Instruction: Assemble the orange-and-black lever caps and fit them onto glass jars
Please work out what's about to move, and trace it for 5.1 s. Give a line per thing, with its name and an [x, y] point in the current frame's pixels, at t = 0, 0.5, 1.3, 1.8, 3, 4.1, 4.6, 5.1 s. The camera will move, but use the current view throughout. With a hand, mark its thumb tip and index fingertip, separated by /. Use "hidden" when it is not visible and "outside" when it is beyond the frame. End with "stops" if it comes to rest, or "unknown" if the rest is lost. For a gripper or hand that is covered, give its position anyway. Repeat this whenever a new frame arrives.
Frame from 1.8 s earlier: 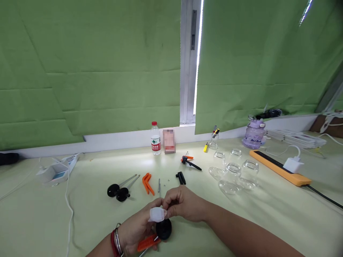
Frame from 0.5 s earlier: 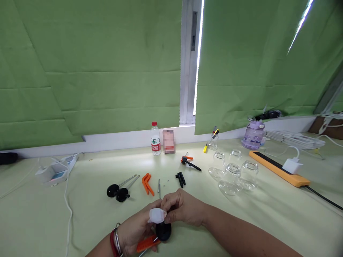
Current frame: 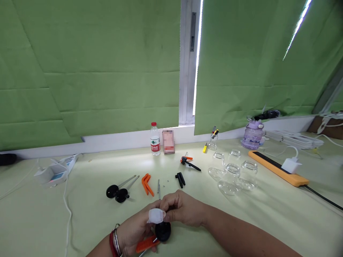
left hand: [164, 214]/[171, 208] [166, 215]/[172, 209] [165, 216]/[173, 209] [165, 216]/[172, 209] [164, 214]/[170, 212] [163, 213]/[170, 214] [163, 213]/[169, 215] [163, 213]/[168, 216]
right hand: [166, 223]/[161, 218] [166, 227]/[163, 218] [165, 223]/[160, 218] [166, 226]/[162, 219] [166, 235]/[160, 217] [164, 232]/[163, 216] stops

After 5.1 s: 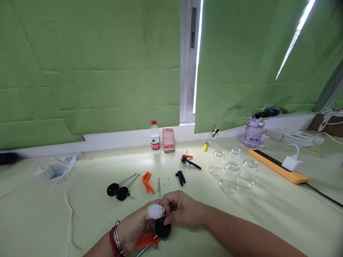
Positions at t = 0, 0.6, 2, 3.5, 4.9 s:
orange-and-black lever cap assembly: [161, 229] [161, 229] [162, 227] [185, 157] [193, 160]
left hand: [164, 211]/[168, 213] [163, 210]/[169, 211] [157, 194]/[171, 217] [153, 191]/[150, 180] [149, 190]/[148, 181]
right hand: [165, 229]/[168, 214] [165, 230]/[164, 214] [164, 222]/[164, 212] [187, 165]/[187, 166] [204, 170]/[199, 166]

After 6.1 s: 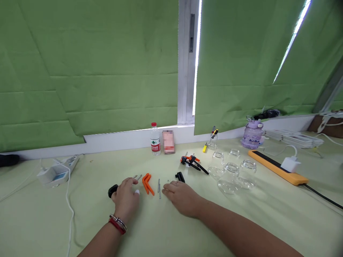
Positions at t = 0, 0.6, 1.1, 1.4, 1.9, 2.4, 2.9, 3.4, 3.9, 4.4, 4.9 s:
black round cap with metal tube: hidden [135, 191] [138, 194] [139, 194] [138, 192] [137, 191] [138, 191] [151, 210] [154, 213] [154, 212] [155, 210]
orange bent lever: [148, 183] [148, 183] [148, 183] [148, 183] [148, 183] [149, 184] [161, 177] [178, 194] [179, 204] [180, 204] [182, 197]
left hand: [134, 192]/[137, 184] [139, 184]/[141, 187] [143, 192]/[142, 183] [143, 191]/[144, 184] [141, 190]/[143, 185] [141, 190]/[142, 184] [145, 189]/[143, 180] [157, 219]/[161, 209] [157, 225]/[165, 210] [158, 222]/[162, 211] [159, 217]/[158, 208]
right hand: [172, 199]/[162, 192] [171, 208]/[158, 201] [171, 208]/[158, 203] [170, 207]/[158, 202] [154, 204]/[149, 197] [155, 203]/[151, 192] [168, 201]/[163, 185] [191, 205]/[184, 204] [190, 209]/[196, 212] [191, 207]/[184, 206] [193, 202]/[187, 203]

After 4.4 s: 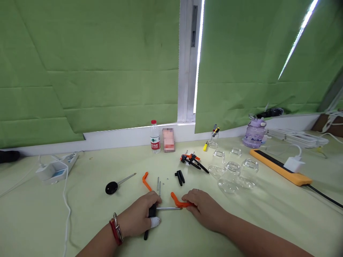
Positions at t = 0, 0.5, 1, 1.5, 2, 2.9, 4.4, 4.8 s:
black round cap with metal tube: [152, 211] [153, 209] [153, 203] [155, 203] [155, 201] [158, 199] [165, 211] [164, 216]
orange bent lever: [178, 203] [181, 197] [185, 189] [182, 193] [183, 191] [182, 193] [175, 205] [172, 209]
left hand: [155, 222]/[160, 210] [157, 216]/[156, 208] [158, 208]/[157, 200] [160, 207]/[158, 199] [165, 209]/[162, 196] [167, 207]/[164, 193] [175, 225]/[174, 207] [162, 194]/[172, 201]
right hand: [190, 206]/[183, 205] [192, 201]/[186, 202] [188, 195]/[188, 195] [187, 198]/[184, 198] [187, 196]/[182, 198] [187, 198]/[180, 199] [183, 212]/[189, 221] [181, 217]/[188, 232]

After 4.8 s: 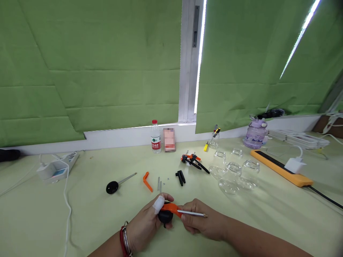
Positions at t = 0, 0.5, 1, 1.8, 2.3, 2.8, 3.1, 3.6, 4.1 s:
black round cap with metal tube: [166, 216] [162, 212] [150, 193] [149, 193] [153, 195] [159, 201] [161, 203] [166, 207] [167, 207]
orange bent lever: [173, 208] [171, 207] [159, 187] [157, 186] [161, 188] [167, 194] [168, 196] [170, 199] [168, 199]
thin metal pin: [161, 187] [161, 187] [161, 187] [162, 195] [161, 216] [163, 208] [164, 202] [166, 188] [164, 189]
left hand: [164, 194]/[174, 201] [161, 191]/[169, 195] [147, 179]/[155, 181] [147, 179]/[154, 182] [150, 183]/[157, 184] [155, 185]/[165, 188] [161, 190]/[169, 192] [161, 190]/[171, 194] [162, 190]/[171, 197]
right hand: [183, 217]/[189, 232] [181, 223]/[175, 225] [174, 203]/[164, 198] [168, 210]/[165, 209] [159, 247]/[161, 245] outside [160, 212]/[150, 214] [167, 184]/[163, 183] [167, 185]/[162, 184]

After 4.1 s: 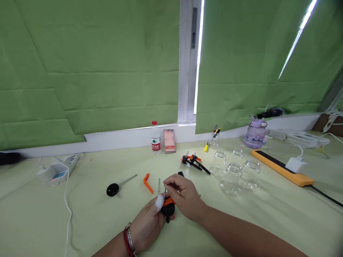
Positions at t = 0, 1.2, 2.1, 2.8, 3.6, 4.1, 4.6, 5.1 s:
black round cap with metal tube: [168, 209] [166, 210] [165, 209] [164, 210] [166, 212] [163, 205] [160, 198] [158, 196]
orange bent lever: [169, 201] [165, 203] [164, 203] [163, 206] [161, 210] [160, 203] [161, 190] [159, 188]
thin metal pin: [165, 193] hidden hidden hidden hidden hidden [166, 210] [164, 208]
left hand: [163, 192]/[172, 199] [162, 192]/[172, 199] [161, 192]/[171, 200] [161, 192]/[173, 195] [177, 222]/[178, 201] [174, 216]/[175, 200] [165, 199]/[165, 200] [163, 196]/[163, 198]
right hand: [168, 187]/[163, 186] [168, 196]/[160, 199] [168, 197]/[161, 201] [167, 201]/[162, 206] [173, 218]/[163, 213] [163, 223]/[160, 214] [184, 175]/[186, 174] [191, 176]/[190, 176]

